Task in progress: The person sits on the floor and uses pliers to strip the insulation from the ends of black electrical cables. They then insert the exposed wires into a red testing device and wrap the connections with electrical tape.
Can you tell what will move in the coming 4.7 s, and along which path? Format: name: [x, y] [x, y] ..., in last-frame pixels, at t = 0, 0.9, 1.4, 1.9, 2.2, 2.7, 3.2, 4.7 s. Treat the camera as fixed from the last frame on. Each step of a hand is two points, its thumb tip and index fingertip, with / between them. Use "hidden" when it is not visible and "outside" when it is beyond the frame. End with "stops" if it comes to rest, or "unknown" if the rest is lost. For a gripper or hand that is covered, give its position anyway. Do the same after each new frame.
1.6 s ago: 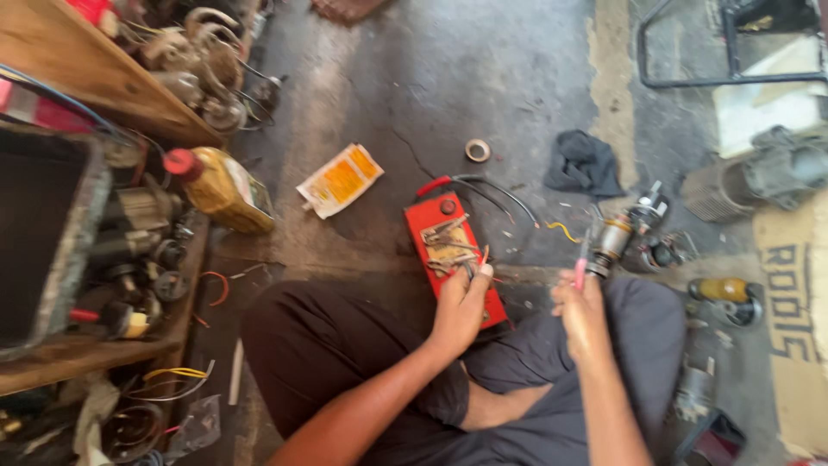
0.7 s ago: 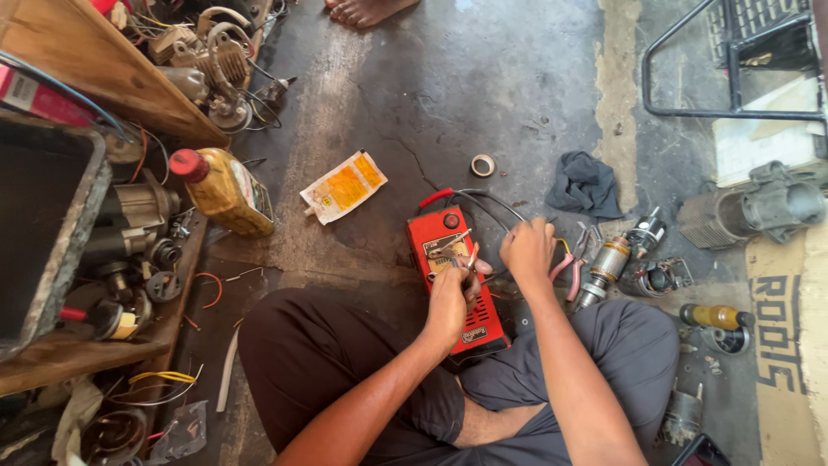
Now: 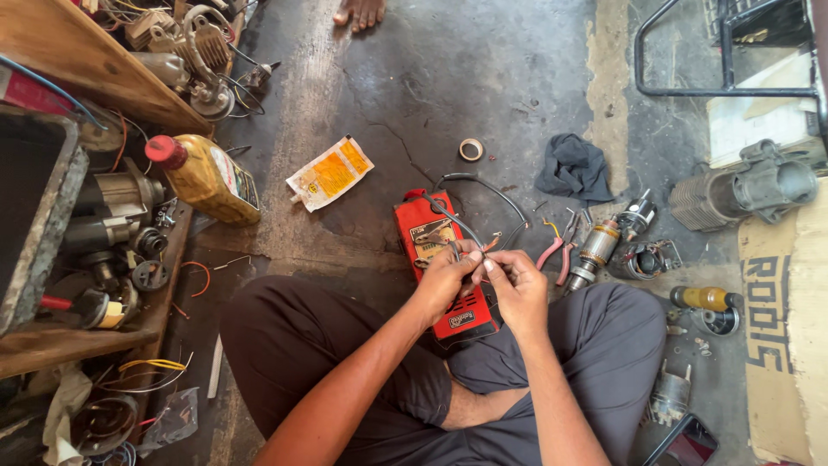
right hand: [487, 263]/[486, 259] [487, 261]/[486, 245] [487, 260]/[485, 260] [497, 265]/[504, 245] [486, 264]/[489, 257] [501, 267]/[506, 248] [492, 270]/[494, 262] [496, 279]/[501, 271]

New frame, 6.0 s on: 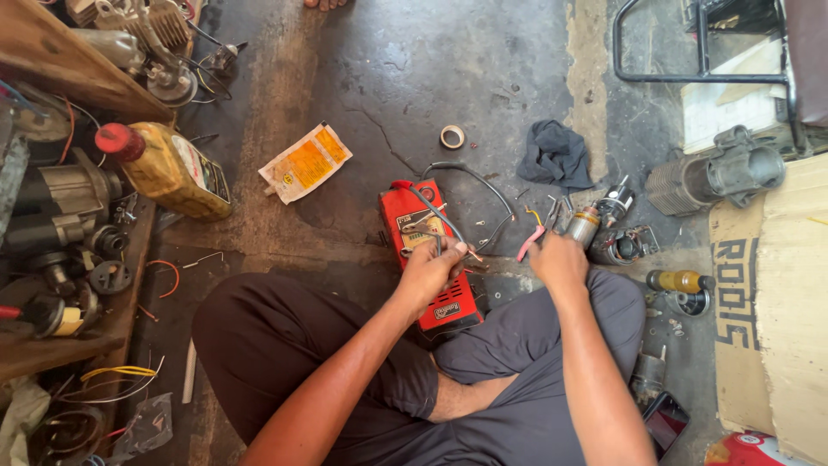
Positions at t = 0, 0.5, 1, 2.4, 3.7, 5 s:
pink-handled pliers: [537, 236] [547, 237] [520, 247] [506, 241] [530, 265] [492, 280]
black cable with red end sleeve: [446, 223] [437, 214] [437, 213] [433, 212] [442, 219] [448, 213]
left hand: [462, 246]/[467, 256] [459, 234]/[468, 248] [456, 229]/[470, 244] [452, 227]/[463, 242] [459, 235]/[460, 252] [470, 240]/[465, 242]
right hand: [525, 241]/[545, 242] [539, 240]/[535, 233] [538, 247]/[535, 238] [521, 242]/[522, 235] [541, 276]/[537, 264] [471, 284]/[484, 290]

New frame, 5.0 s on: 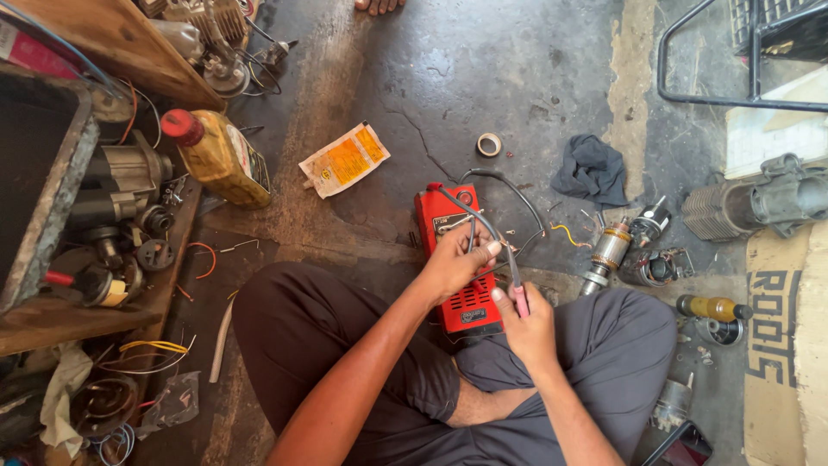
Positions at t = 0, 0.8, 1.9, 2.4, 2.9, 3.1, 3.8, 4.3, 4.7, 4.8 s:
pink-handled pliers: [517, 287] [532, 302] [541, 254] [541, 259] [514, 283] [509, 279] [507, 261] [509, 258] [498, 259] [498, 260]
right hand: [495, 290]/[507, 297] [524, 314]/[532, 289] [556, 259]/[554, 249] [544, 257]/[552, 243] [493, 288]/[501, 297] [493, 296]/[495, 300] [491, 285]/[485, 272] [483, 286]/[483, 283] [475, 289]/[478, 283] [474, 289]/[479, 287]

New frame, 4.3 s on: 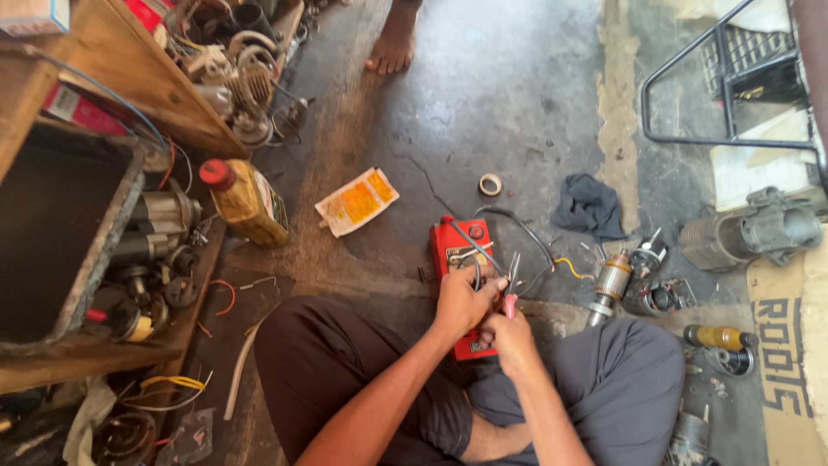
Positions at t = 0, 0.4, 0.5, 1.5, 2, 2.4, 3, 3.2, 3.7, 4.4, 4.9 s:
black cable with red end sleeve: [480, 251] [485, 251] [488, 252] [486, 252] [484, 250] [483, 249] [481, 249] [482, 249] [473, 246] [443, 274] [435, 270]
left hand: [501, 283]/[498, 281] [504, 281]/[494, 286] [504, 281]/[494, 284] [502, 279]/[503, 278] [502, 273]/[504, 271] [501, 271]/[503, 275] [501, 272]/[502, 267] [502, 275]/[501, 270] [492, 267]/[489, 275] [455, 305]/[446, 290] [434, 295]/[435, 298]
right hand: [487, 321]/[487, 318] [480, 324]/[482, 317] [479, 324]/[483, 321] [492, 326]/[491, 310] [489, 323]/[483, 303] [498, 326]/[486, 300] [496, 321]/[496, 318] [493, 306]/[499, 308] [500, 302]/[499, 317] [525, 307]/[554, 294] [539, 293]/[535, 283]

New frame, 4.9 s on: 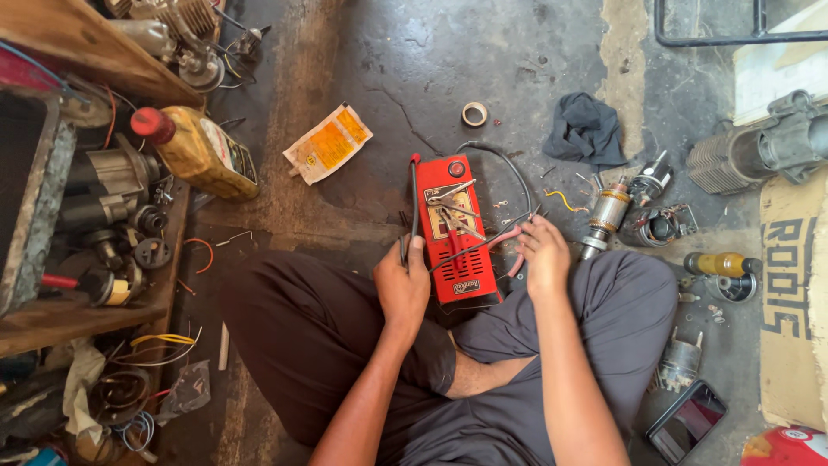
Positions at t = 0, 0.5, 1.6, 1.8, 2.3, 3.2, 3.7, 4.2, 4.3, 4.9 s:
pink-handled pliers: [517, 239] [501, 247] stops
black cable: [516, 172] [525, 172] [511, 180] [511, 180] [505, 176] [494, 177] stops
roll of black electrical tape: [474, 114] [474, 114] [474, 114] [474, 114] [474, 114] [516, 212] [515, 309] [531, 311] [525, 312] [518, 312]
left hand: [416, 239]/[419, 242] [400, 241]/[412, 248] [416, 253]/[428, 255] [416, 253]/[427, 255] [398, 253]/[405, 252] [439, 250]/[434, 224] [499, 339]/[496, 285] [484, 302]/[466, 301] [487, 308]/[476, 301] [485, 301]/[490, 290]
right hand: [536, 228]/[533, 219] [548, 213]/[543, 197] [537, 203]/[528, 200] [538, 205]/[529, 201] [529, 203]/[535, 199] [506, 219]/[501, 217] [510, 344]/[500, 319] [513, 337]/[512, 326] [507, 338]/[512, 327] [493, 332]/[500, 315]

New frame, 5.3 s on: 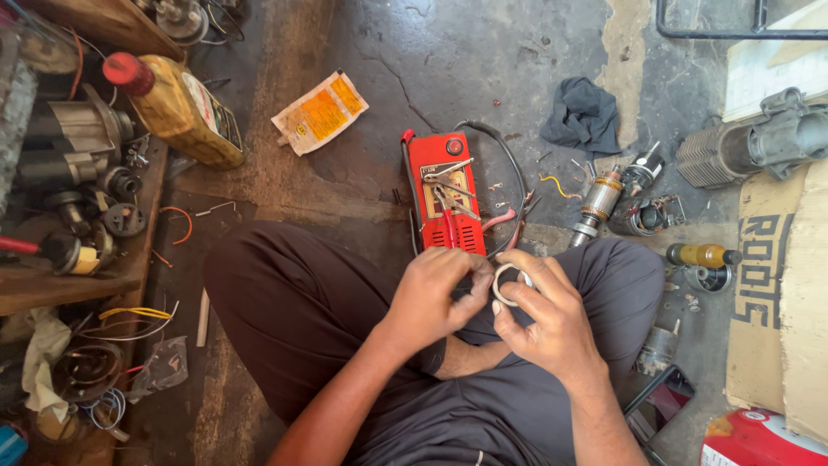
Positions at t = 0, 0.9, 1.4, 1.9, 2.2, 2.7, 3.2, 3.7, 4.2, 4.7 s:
black cable with red end sleeve: [413, 189] [439, 162] [451, 156] [429, 174] [409, 175] [403, 178] [401, 177] [412, 176] [405, 179] [399, 175]
roll of black electrical tape: [511, 285] [453, 144] [470, 147] [450, 172] [441, 189] [422, 216] [419, 221] [432, 216] [401, 215] [417, 216]
left hand: [483, 283]/[478, 273] [438, 211]/[412, 160] [411, 245]/[414, 211] [418, 213]/[413, 209] [397, 206]/[402, 205] [397, 221]/[382, 201] [402, 219]/[401, 216] [416, 224]/[411, 223] [400, 219]/[411, 230] [399, 217]/[404, 225]
right hand: [496, 304]/[506, 293] [436, 162]/[446, 145] [454, 156]/[464, 151] [429, 178]/[452, 177] [456, 178]/[434, 184] [416, 214]/[414, 210] [419, 220]/[416, 215] [442, 210]/[432, 211] [421, 214]/[413, 204] [428, 216]/[428, 216]

